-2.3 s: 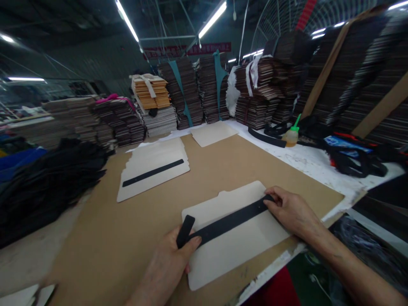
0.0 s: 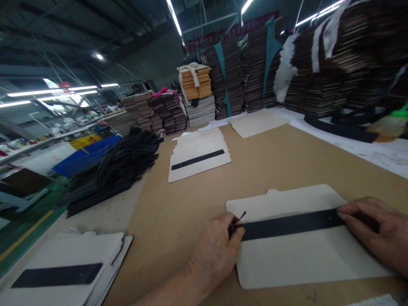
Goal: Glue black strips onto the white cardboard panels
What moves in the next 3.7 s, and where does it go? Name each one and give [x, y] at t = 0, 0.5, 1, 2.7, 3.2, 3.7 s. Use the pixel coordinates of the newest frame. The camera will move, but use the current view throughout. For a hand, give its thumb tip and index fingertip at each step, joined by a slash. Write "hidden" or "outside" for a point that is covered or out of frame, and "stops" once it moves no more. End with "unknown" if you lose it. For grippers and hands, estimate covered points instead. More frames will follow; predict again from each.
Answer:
white cardboard panel: [298, 236] [298, 236] [298, 236] [296, 242] [223, 160] [192, 174]
black strip: [292, 224] [291, 224] [291, 221] [290, 240] [218, 157] [194, 170]
black strip: [236, 222] [238, 222] [190, 270] [163, 251] [107, 207] [129, 205]
left hand: [241, 230]/[241, 233] [240, 231]/[240, 233] [236, 240]/[250, 236] [241, 262]/[244, 245] [165, 190]/[185, 181] [162, 189]/[174, 183]

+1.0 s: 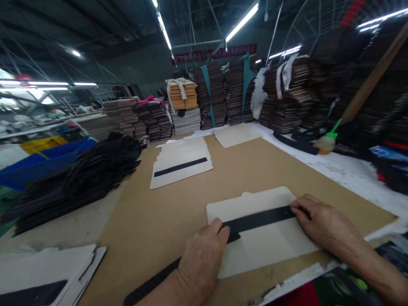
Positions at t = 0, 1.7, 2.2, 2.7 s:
white cardboard panel: [261, 231] [258, 231] [202, 166] [175, 180]
black strip: [260, 218] [257, 234] [200, 164] [178, 177]
black strip: [170, 272] [142, 258] [85, 212] [105, 215]
left hand: [214, 239]/[227, 235] [217, 257]/[220, 242] [149, 194]/[169, 186] [144, 196]/[156, 190]

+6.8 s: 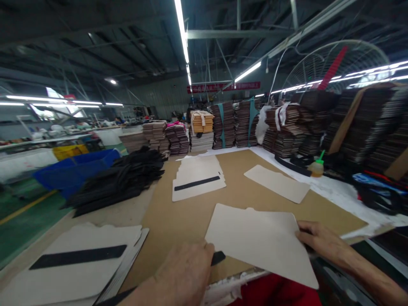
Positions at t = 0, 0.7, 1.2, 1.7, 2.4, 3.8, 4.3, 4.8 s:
black strip: [215, 258] [227, 257] [224, 253] [216, 232] [217, 232] [224, 234] [221, 232] [220, 232]
white cardboard panel: [260, 241] [219, 234] stops
left hand: [204, 268]/[211, 263] [236, 262]/[242, 273] [190, 267]/[191, 278] [190, 236]/[188, 248] [191, 234]/[189, 244] [186, 241]/[182, 251] [187, 241]/[182, 250] [185, 242]/[183, 242]
right hand: [295, 235]/[291, 239] [233, 239]/[233, 251] [261, 234]/[262, 235] [250, 220]/[250, 221] [250, 220]/[249, 221] [255, 230]/[256, 226] unknown

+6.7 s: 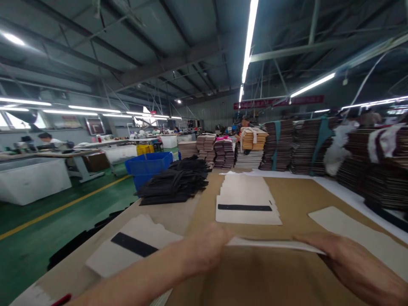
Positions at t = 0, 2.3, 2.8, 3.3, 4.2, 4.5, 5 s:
black strip: [271, 241] [238, 221] stops
white cardboard panel: [271, 244] [241, 223] stops
white cardboard panel: [360, 238] [368, 300] [312, 302] stops
left hand: [219, 248]/[234, 245] outside [202, 292]/[200, 294] [177, 189]/[174, 181] [187, 192]/[185, 178] stops

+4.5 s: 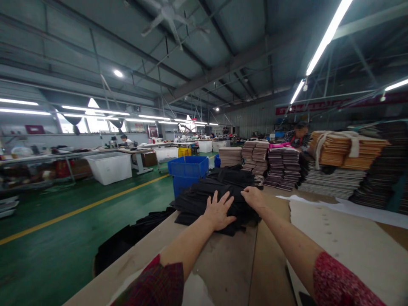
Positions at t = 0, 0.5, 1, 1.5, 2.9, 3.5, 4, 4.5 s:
right hand: [240, 193]/[244, 193] [240, 193]/[240, 190] [237, 194]/[240, 198] [267, 202]/[268, 207] unknown

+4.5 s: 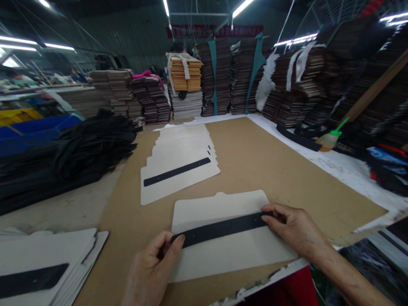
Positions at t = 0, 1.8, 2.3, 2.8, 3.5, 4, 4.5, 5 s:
white cardboard panel: [226, 236] [226, 236] [226, 236] [226, 236] [228, 236] [195, 204] [162, 173] [178, 185]
black strip: [222, 228] [225, 227] [225, 226] [230, 225] [228, 226] [197, 197] [166, 167] [179, 178]
left hand: [182, 238]/[176, 256] [180, 234]/[174, 247] [180, 234]/[174, 245] [182, 246]/[198, 228] [186, 256]/[198, 231] unknown

